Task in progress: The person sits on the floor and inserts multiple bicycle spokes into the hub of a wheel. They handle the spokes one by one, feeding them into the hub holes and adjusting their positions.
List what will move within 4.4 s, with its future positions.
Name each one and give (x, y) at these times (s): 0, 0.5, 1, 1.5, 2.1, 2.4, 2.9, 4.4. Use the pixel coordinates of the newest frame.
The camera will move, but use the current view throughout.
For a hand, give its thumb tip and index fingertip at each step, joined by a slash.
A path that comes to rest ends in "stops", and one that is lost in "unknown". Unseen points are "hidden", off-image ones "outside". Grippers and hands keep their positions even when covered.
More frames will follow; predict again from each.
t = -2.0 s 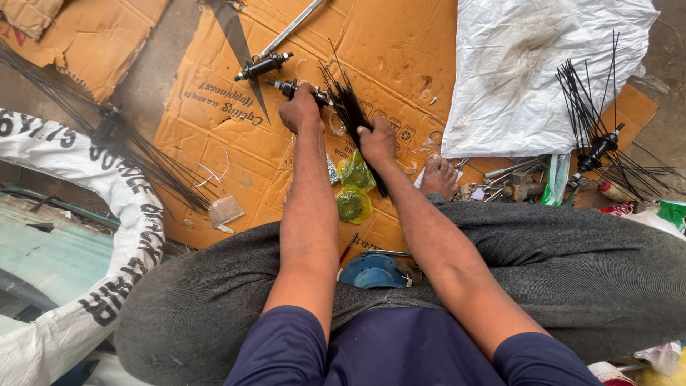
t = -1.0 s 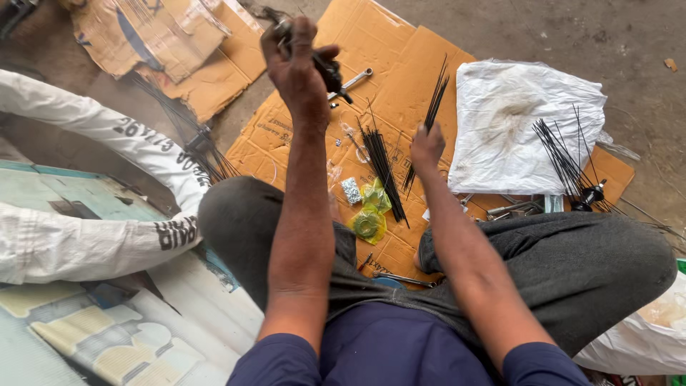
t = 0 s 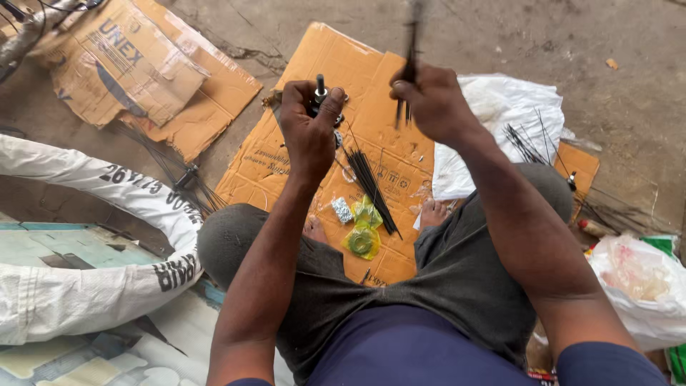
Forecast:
black bicycle hub: (324, 107) (330, 105) (350, 105) (328, 105) (316, 107) (318, 105) (325, 95) (333, 91)
handful of black spokes: (411, 62) (429, 40) (382, 54) (436, 27) (424, 40) (434, 41) (435, 36) (418, 61)
left hand: (339, 88)/(323, 95) (347, 95)/(340, 89) (368, 100)/(363, 94) (340, 85)/(339, 92) (299, 71)/(310, 82) (294, 66)/(306, 73) (334, 68)/(325, 75) (336, 72)/(337, 60)
right hand: (394, 72)/(394, 81) (398, 62)/(387, 62) (368, 81)/(371, 88) (409, 43)/(401, 44) (397, 50)/(379, 52) (429, 37)/(406, 51) (419, 40)/(403, 45) (382, 72)/(372, 73)

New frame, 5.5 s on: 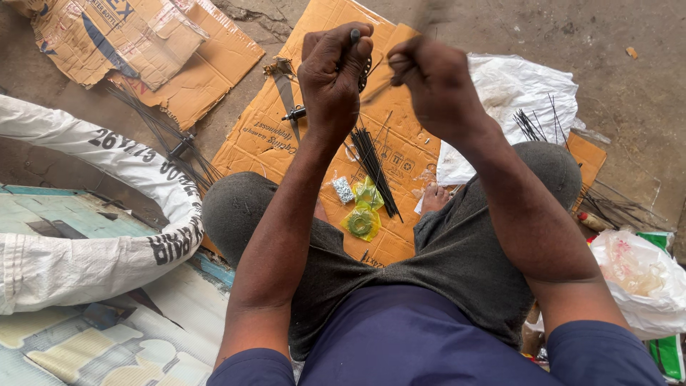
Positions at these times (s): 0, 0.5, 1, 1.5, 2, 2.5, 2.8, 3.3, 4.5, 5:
handful of black spokes: (413, 48) (440, 46) (382, 77) (432, 47) (398, 70) (436, 42) (420, 48) (408, 50) (410, 55) (426, 51)
right hand: (394, 60)/(394, 65) (398, 54)/(390, 54) (388, 76)/(397, 81) (398, 52)/(390, 51) (384, 71)/(391, 77) (405, 48)/(396, 45) (390, 58)/(382, 55) (394, 64)/(393, 69) (391, 63)/(388, 69) (393, 54)/(387, 56)

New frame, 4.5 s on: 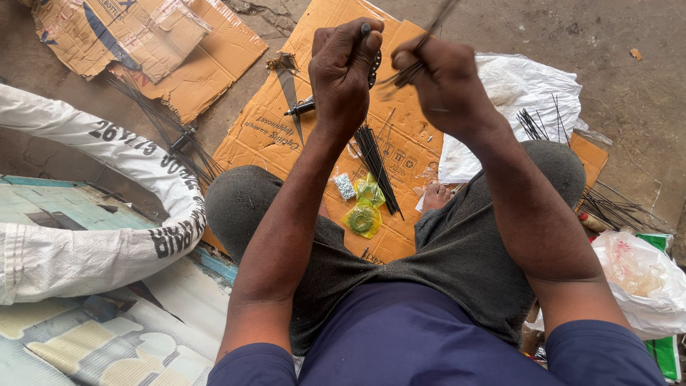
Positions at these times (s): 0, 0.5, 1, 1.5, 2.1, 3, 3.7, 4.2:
handful of black spokes: (418, 49) (435, 46) (463, 43) (460, 38) (436, 54) (403, 62) (465, 47) (440, 53)
left hand: (379, 38)/(380, 27) (377, 38)/(380, 26) (372, 33)/(375, 27) (374, 34)/(377, 28) (375, 33)/(378, 27) (377, 36)/(380, 30) (391, 39)/(388, 22) (393, 41)/(391, 26)
right hand: (398, 57)/(395, 64) (401, 48)/(395, 51) (432, 25)/(425, 31) (437, 31)/(426, 31) (407, 53)/(401, 50) (390, 74)/(405, 81) (433, 37)/(424, 39) (409, 51)/(406, 50)

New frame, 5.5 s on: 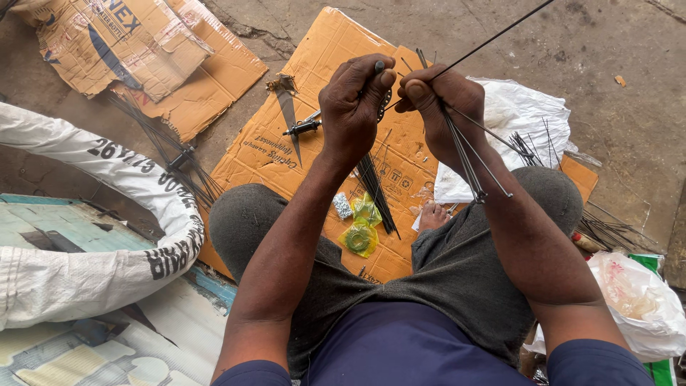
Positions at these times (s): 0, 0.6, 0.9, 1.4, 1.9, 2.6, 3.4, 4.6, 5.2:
black bicycle hub: (381, 93) (379, 94) (378, 91) (381, 85) (418, 79) (387, 79) (386, 88) (397, 98) (388, 92)
handful of black spokes: (442, 99) (469, 83) (445, 64) (457, 73) (589, 74) (495, 43) (484, 56) (481, 50) (479, 45)
left hand: (391, 76)/(389, 62) (388, 74)/(389, 65) (386, 70)/(386, 61) (389, 61)/(394, 55) (429, 54)/(434, 50) (397, 62)/(394, 56) (403, 76)/(399, 65) (413, 82)/(409, 68) (399, 71)/(396, 58)
right hand: (409, 88)/(406, 85) (446, 69)/(440, 78) (420, 78)/(424, 97) (447, 79)/(452, 90) (597, 66)/(576, 56) (480, 54)/(470, 54) (463, 65)/(454, 60) (462, 51)/(457, 55) (452, 59)/(449, 66)

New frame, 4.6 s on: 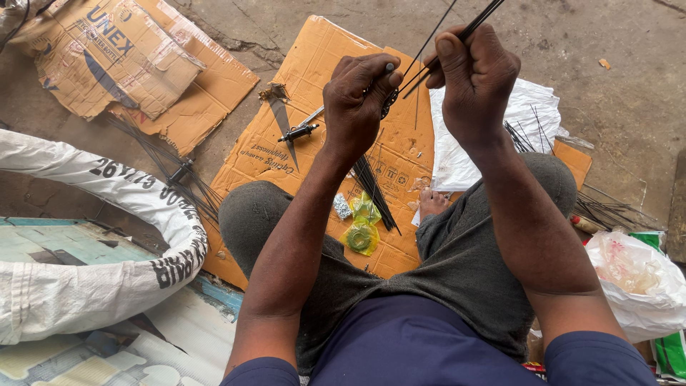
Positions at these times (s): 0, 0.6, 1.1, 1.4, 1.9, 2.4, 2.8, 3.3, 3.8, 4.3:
handful of black spokes: (461, 39) (459, 34) (415, 49) (432, 34) (480, 32) (466, 40) (464, 50) (432, 53) (474, 39) (411, 57)
left hand: (400, 75)/(395, 63) (386, 66)/(383, 53) (399, 73)/(399, 58) (398, 74)/(396, 57) (397, 73)/(395, 56) (394, 71)/(393, 57) (393, 72)/(391, 57) (397, 74)/(398, 60) (393, 72)/(394, 62) (400, 77)/(402, 67)
right hand: (443, 41)/(439, 45) (435, 49)/(432, 57) (405, 76)/(408, 76) (419, 60)/(421, 58) (452, 42)/(440, 43) (436, 51)/(424, 52) (428, 62)/(420, 63) (413, 64)/(415, 78) (456, 48)/(438, 51) (398, 77)/(414, 78)

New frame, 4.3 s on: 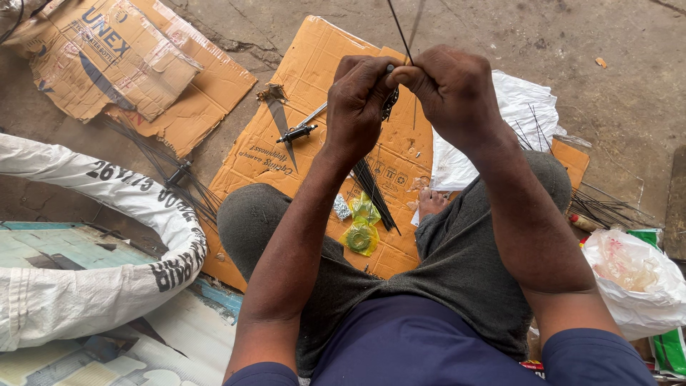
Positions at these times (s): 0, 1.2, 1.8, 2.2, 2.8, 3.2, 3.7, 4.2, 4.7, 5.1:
black bicycle hub: (388, 94) (380, 88) (364, 83) (368, 76) (359, 77) (365, 77) (360, 82) (355, 76) (353, 70) (355, 76)
left hand: (399, 78)/(401, 68) (384, 68)/(388, 59) (366, 61)/(372, 60) (372, 61)/(374, 59) (362, 67)/(363, 64) (370, 68)/(369, 63) (363, 69)/(364, 67) (359, 67)/(358, 65) (354, 60)/(356, 54) (356, 62)/(357, 62)
right hand: (397, 78)/(413, 79) (419, 55)/(415, 42) (394, 147)/(394, 145) (415, 127)/(425, 118) (413, 134)/(415, 131) (369, 140)/(373, 138) (398, 123)/(399, 120) (407, 116)/(413, 106) (371, 178)/(380, 174) (377, 167)/(381, 173)

